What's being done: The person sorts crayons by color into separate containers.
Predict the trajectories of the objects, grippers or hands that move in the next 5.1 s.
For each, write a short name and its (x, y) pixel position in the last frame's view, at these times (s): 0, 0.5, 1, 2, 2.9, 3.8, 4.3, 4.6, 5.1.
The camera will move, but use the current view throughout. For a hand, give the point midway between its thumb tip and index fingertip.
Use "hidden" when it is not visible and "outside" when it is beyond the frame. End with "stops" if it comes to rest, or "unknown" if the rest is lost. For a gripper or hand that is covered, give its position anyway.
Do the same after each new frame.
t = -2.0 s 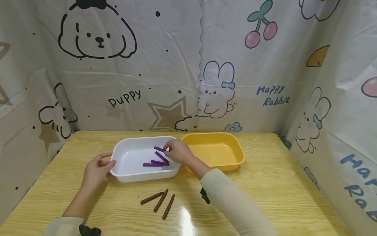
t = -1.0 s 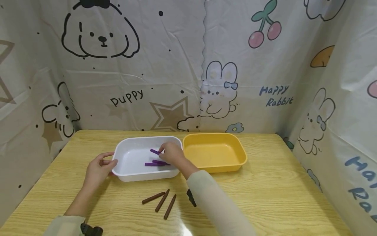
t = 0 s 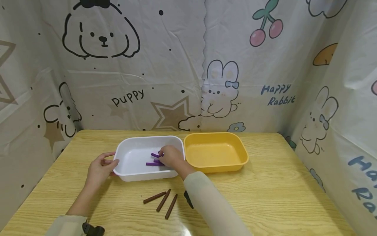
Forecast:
left hand: (119, 155) (119, 155) (119, 155) (119, 155) (120, 156) (120, 155) (118, 153) (120, 154) (145, 178)
right hand: (161, 157) (160, 157) (159, 155) (175, 146) (219, 141) (244, 145) stops

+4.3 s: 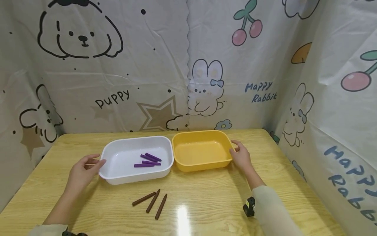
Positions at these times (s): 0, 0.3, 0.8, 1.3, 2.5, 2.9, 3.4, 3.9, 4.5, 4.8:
brown crayon: (144, 199) (144, 199) (144, 199) (148, 197) (147, 188) (153, 174) (164, 157) (173, 150) (185, 144) (188, 145)
left hand: (104, 156) (106, 156) (132, 180) (146, 194) (149, 188) (155, 174) (164, 158) (172, 151) (183, 146) (186, 146)

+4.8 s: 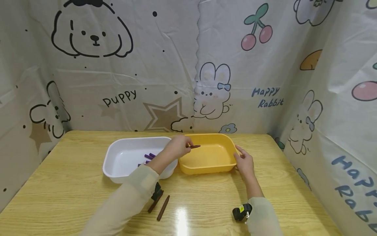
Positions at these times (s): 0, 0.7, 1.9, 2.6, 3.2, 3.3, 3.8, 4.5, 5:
brown crayon: (193, 147) (199, 151) (198, 158) (194, 158) stops
left hand: (191, 148) (196, 151) (193, 156) (197, 159) (174, 169) (170, 172) (159, 185) (159, 198) (156, 199)

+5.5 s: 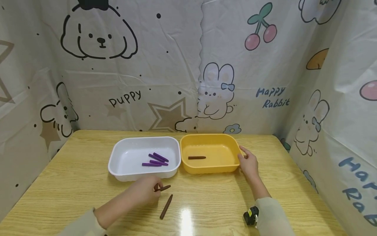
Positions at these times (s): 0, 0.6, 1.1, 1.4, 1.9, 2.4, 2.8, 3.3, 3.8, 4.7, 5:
brown crayon: (163, 189) (168, 176) (170, 166) (174, 160) (183, 154) (190, 149) (197, 149) (199, 150) (200, 151) (199, 155) (198, 154)
left hand: (161, 190) (166, 178) (169, 167) (173, 162) (182, 155) (190, 150) (196, 150) (198, 151) (197, 152) (199, 152) (196, 153)

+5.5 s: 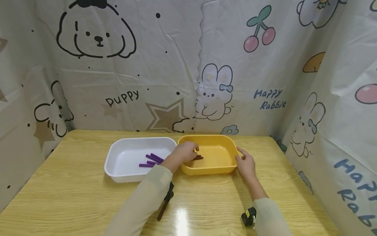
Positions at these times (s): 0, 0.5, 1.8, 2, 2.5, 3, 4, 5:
brown crayon: (163, 209) (163, 209) (163, 209) (163, 209) (163, 209) (164, 208) (169, 193) (178, 168)
left hand: (197, 152) (196, 154) (178, 178) (174, 183) (168, 195) (170, 201) (170, 194) (180, 169)

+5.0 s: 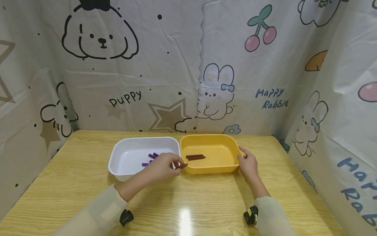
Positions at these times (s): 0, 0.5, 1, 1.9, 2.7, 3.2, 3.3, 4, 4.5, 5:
brown crayon: (180, 167) (185, 157) (192, 149) (196, 148) (198, 152) (198, 152) (198, 152) (195, 152) stops
left hand: (183, 168) (188, 158) (194, 150) (198, 147) (196, 150) (193, 153) (194, 152) (198, 147) (193, 144) unknown

